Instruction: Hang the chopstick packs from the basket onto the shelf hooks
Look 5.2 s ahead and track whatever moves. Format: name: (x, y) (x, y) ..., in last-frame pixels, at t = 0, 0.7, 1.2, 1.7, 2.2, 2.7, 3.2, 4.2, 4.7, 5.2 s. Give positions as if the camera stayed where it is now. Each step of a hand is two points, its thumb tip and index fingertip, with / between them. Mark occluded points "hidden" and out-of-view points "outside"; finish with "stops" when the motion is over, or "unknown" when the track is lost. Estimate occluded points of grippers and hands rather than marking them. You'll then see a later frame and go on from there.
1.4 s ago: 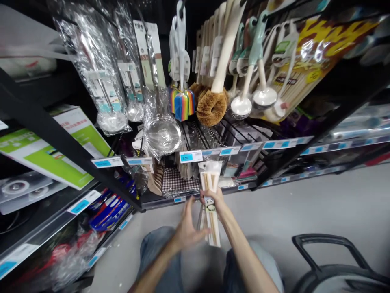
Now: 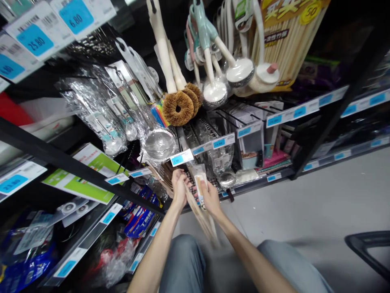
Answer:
clear pack of wooden chopsticks with panda label: (206, 203) (201, 207) (198, 199) (190, 184) (190, 187) (184, 215) (168, 220) (163, 229) (182, 196) (186, 191)
clear pack of wooden chopsticks with panda label: (195, 207) (189, 214) (185, 204) (186, 187) (186, 191) (180, 216) (162, 223) (160, 229) (180, 197) (184, 193)
left hand: (189, 174)/(185, 171) (195, 173)/(189, 175) (192, 168)/(190, 170) (181, 162)/(181, 159) (179, 158)/(177, 152) (180, 175)/(172, 170) (165, 189)/(159, 177) (167, 189)/(169, 186) (179, 169)/(182, 161) (182, 163)/(179, 157)
right hand: (201, 180)/(196, 184) (194, 180)/(192, 182) (192, 167)/(191, 169) (185, 158)/(186, 160) (181, 146)/(182, 149) (176, 196)/(179, 185) (170, 204)/(172, 191) (169, 187)/(169, 187) (185, 161)/(188, 162) (184, 158)/(185, 157)

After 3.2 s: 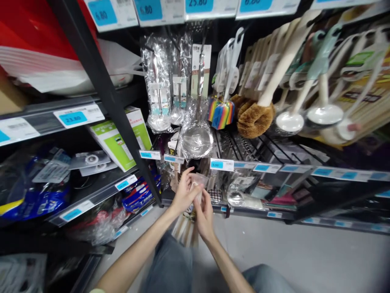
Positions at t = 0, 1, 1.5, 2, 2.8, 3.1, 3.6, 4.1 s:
clear pack of wooden chopsticks with panda label: (193, 213) (186, 219) (204, 195) (209, 193) (208, 188) (213, 185) (214, 195) (217, 198)
clear pack of wooden chopsticks with panda label: (186, 213) (183, 219) (201, 195) (207, 193) (205, 189) (210, 186) (209, 196) (211, 200)
left hand: (204, 185)/(195, 169) (201, 185)/(202, 183) (210, 170)/(218, 164) (218, 166)/(216, 158) (217, 164)/(218, 157) (214, 162)/(217, 157) (213, 161)/(214, 158) (205, 160)/(205, 159)
right hand: (197, 199)/(199, 187) (204, 184)/(201, 183) (221, 165)/(220, 167) (219, 161)/(218, 161) (220, 161)/(220, 161) (220, 159)/(221, 158) (220, 169)/(218, 167) (216, 166)/(217, 164)

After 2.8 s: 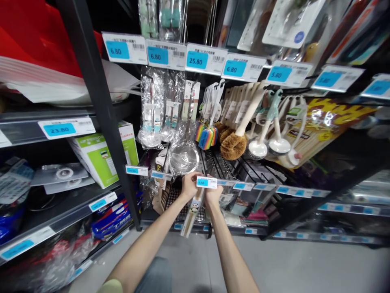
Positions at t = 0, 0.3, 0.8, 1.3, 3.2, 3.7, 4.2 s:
clear pack of wooden chopsticks with panda label: (194, 207) (199, 204) (200, 214) (203, 217) (196, 205) (197, 204) (192, 206)
clear pack of wooden chopsticks with panda label: (192, 208) (197, 205) (196, 215) (197, 219) (155, 244) (152, 249) (153, 248)
left hand: (203, 182)/(205, 176) (201, 180)/(204, 176) (200, 179)/(200, 176) (193, 178)/(192, 176) (158, 209)/(161, 208) (156, 214)/(159, 213) (157, 210)/(161, 209)
right hand: (206, 180)/(206, 179) (206, 177)/(207, 176) (206, 187)/(204, 185) (203, 184)/(203, 182) (203, 183)/(208, 185) (205, 182)/(210, 185) (195, 184)/(197, 186)

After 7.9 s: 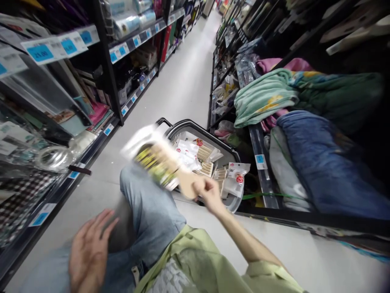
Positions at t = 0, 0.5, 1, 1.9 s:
wooden rice paddle with printed card: (163, 165) (110, 245) (91, 266) outside
clear pack of wooden chopsticks with panda label: hidden (216, 185) (183, 195) outside
left hand: (95, 241)/(89, 228) (129, 243)/(123, 236) (109, 262)/(103, 253) outside
right hand: (198, 185)/(198, 189) (208, 169)/(211, 173) unknown

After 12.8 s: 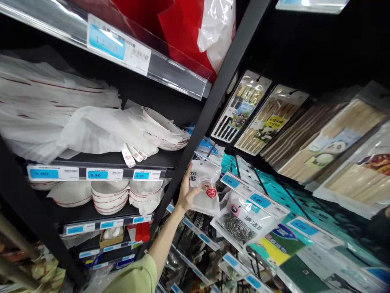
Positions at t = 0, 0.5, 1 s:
bag of disposable spoons with red badge: (204, 187) (205, 186) (209, 175)
left hand: (198, 188)/(192, 162) (200, 178)/(200, 161) (202, 215)/(209, 199)

